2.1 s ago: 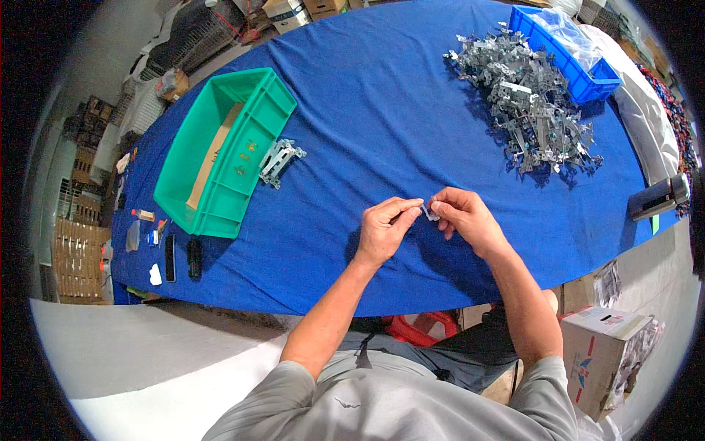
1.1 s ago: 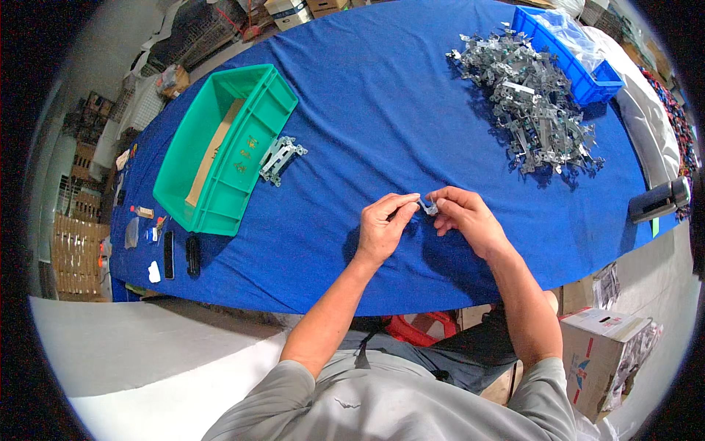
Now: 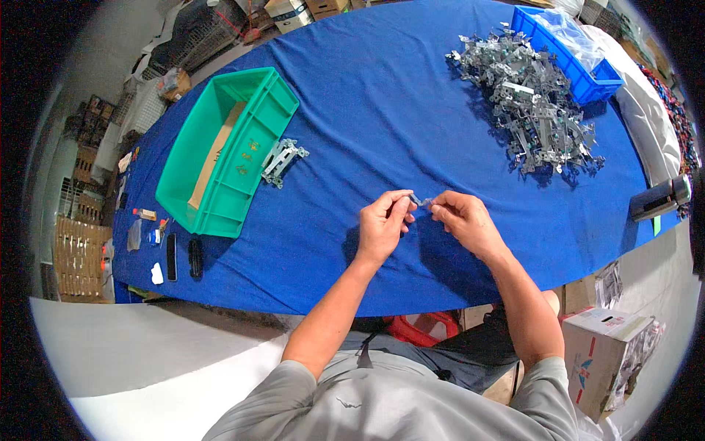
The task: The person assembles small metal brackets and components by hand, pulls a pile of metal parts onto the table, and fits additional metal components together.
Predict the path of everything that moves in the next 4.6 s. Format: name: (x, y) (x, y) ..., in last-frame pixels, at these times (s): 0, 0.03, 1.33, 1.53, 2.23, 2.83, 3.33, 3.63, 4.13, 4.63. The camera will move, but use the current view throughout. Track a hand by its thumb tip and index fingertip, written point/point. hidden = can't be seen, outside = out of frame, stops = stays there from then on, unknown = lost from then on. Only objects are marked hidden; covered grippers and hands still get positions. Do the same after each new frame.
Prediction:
thin metal pin: (430, 202) (430, 202) (431, 202) (429, 199) (445, 183) (428, 201) (424, 196) (427, 197) (426, 196) (423, 187)
right hand: (435, 208)/(434, 211) (435, 209)/(435, 211) (435, 207)/(435, 209) (436, 203)/(430, 205) (446, 188)/(442, 193) (432, 207)/(432, 206) (429, 201)/(423, 202) (425, 199)/(424, 208) (426, 199)/(426, 206) (425, 196)/(424, 202)

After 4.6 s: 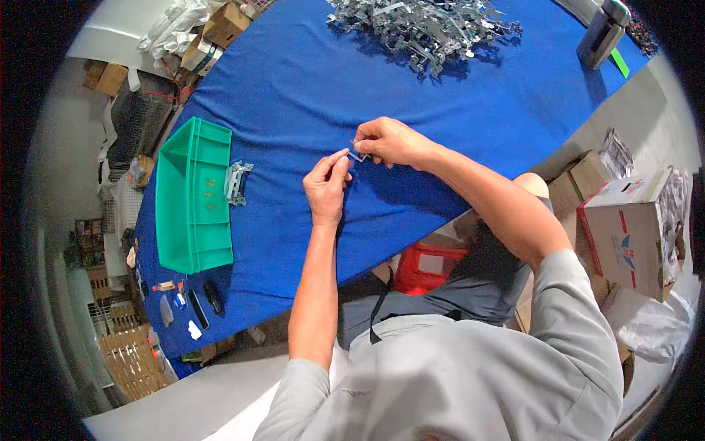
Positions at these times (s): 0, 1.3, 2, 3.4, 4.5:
bent metal bracket: (355, 157) (367, 152) (355, 135) (351, 146) (350, 143)
thin metal pin: (352, 142) (360, 139) (370, 118) (363, 142) (362, 134)
left hand: (345, 160)/(348, 152) (354, 150)/(360, 145) (343, 141)/(351, 134) (336, 150)/(342, 143) (336, 148)/(342, 139)
right hand: (357, 148)/(362, 155) (363, 143)/(369, 150) (372, 120)/(373, 127) (366, 144)/(370, 148) (370, 129)/(369, 135)

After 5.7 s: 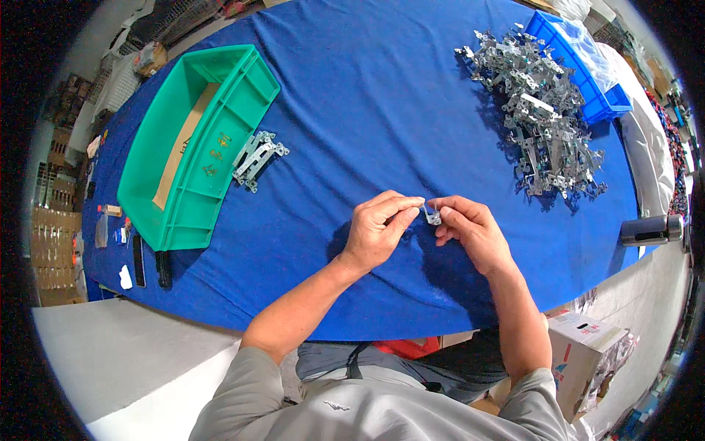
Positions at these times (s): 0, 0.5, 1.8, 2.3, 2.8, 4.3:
bent metal bracket: (430, 215) (422, 205) (431, 224) (416, 201) stops
left hand: (414, 210)/(420, 200) (405, 201)/(412, 195) (416, 216)/(424, 208) (401, 196)/(409, 191) (405, 200)/(411, 191) (399, 196)/(407, 190)

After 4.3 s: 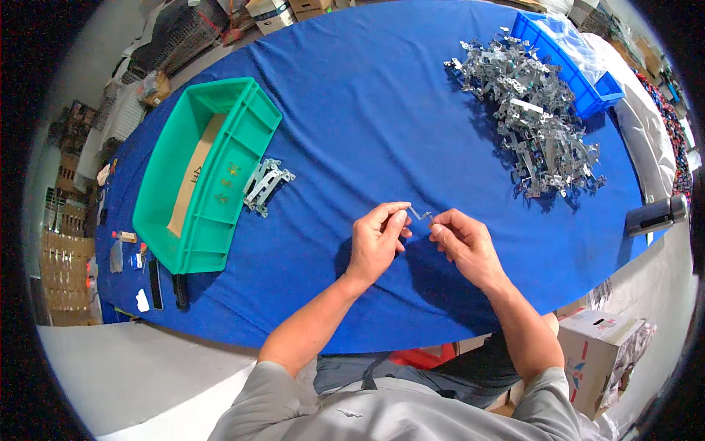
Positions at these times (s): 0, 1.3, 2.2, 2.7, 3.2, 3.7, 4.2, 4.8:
bent metal bracket: (416, 214) (423, 219) (425, 221) (432, 226) (418, 216) (422, 217) stops
left hand: (401, 212)/(408, 205) (410, 220)/(414, 213) (410, 218)/(413, 210) (417, 225)/(420, 217) (405, 215)/(410, 208) (407, 217)/(411, 208) (407, 217)/(412, 208) (413, 221)/(414, 212)
right hand: (436, 226)/(434, 229) (447, 218)/(444, 220) (436, 231)/(440, 227) (444, 218)/(444, 214) (437, 226)/(431, 226) (438, 229)/(436, 229) unknown

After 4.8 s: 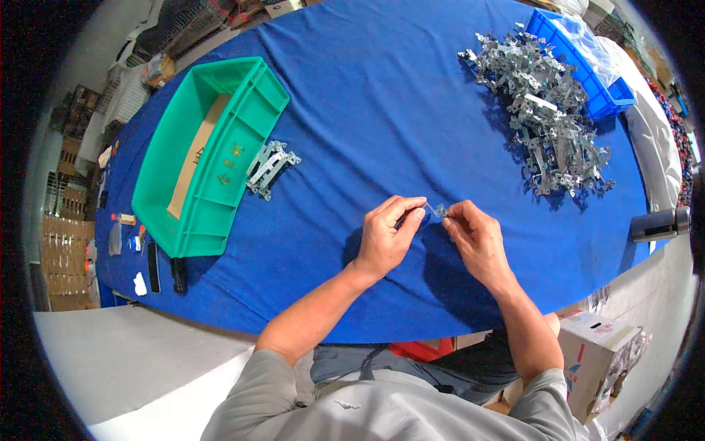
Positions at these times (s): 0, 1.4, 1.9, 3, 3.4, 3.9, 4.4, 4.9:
bent metal bracket: (434, 209) (428, 204) (415, 200) (424, 207) (434, 218) (442, 224) (429, 201) (436, 213)
left hand: (421, 210)/(423, 201) (407, 197)/(421, 185) (416, 202)/(416, 189) (426, 214)/(424, 191) (430, 224)/(428, 205) (432, 230)/(438, 210) (415, 204)/(419, 191) (425, 222)/(430, 203)
right hand: (448, 221)/(452, 218) (450, 212)/(448, 214) (447, 219)/(449, 219) (447, 221)/(448, 221) (449, 216)/(444, 211) (454, 208)/(452, 217) (448, 217)/(447, 219) (449, 216)/(445, 214)

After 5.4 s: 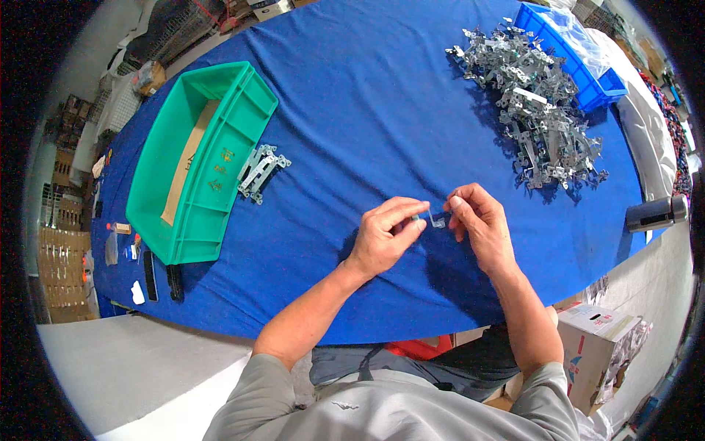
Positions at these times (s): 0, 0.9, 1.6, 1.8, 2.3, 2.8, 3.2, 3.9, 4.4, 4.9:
bent metal bracket: (432, 219) (423, 204) (431, 223) (428, 209) (424, 204) (429, 214) (433, 221) (425, 208) (433, 221) (425, 203)
thin metal pin: (446, 213) (435, 211) (436, 217) (449, 200) (436, 210) (436, 205) (448, 200) (438, 211) (436, 211) (455, 200)
left hand: (421, 222)/(427, 204) (409, 206)/(413, 191) (417, 226)/(424, 211) (413, 210)/(418, 195) (408, 205)/(413, 192) (417, 220)/(421, 203) (421, 223)/(427, 208) (413, 210)/(415, 194) (420, 223)/(425, 210) (410, 205)/(414, 194)
right hand: (451, 200)/(446, 205) (438, 217)/(437, 220) (442, 208)/(437, 214) (456, 197)/(450, 204) (439, 214)/(437, 219) (444, 207)/(436, 211) (453, 199)/(448, 205) (441, 217)/(440, 220) (441, 211)/(436, 218) (460, 197)/(454, 200)

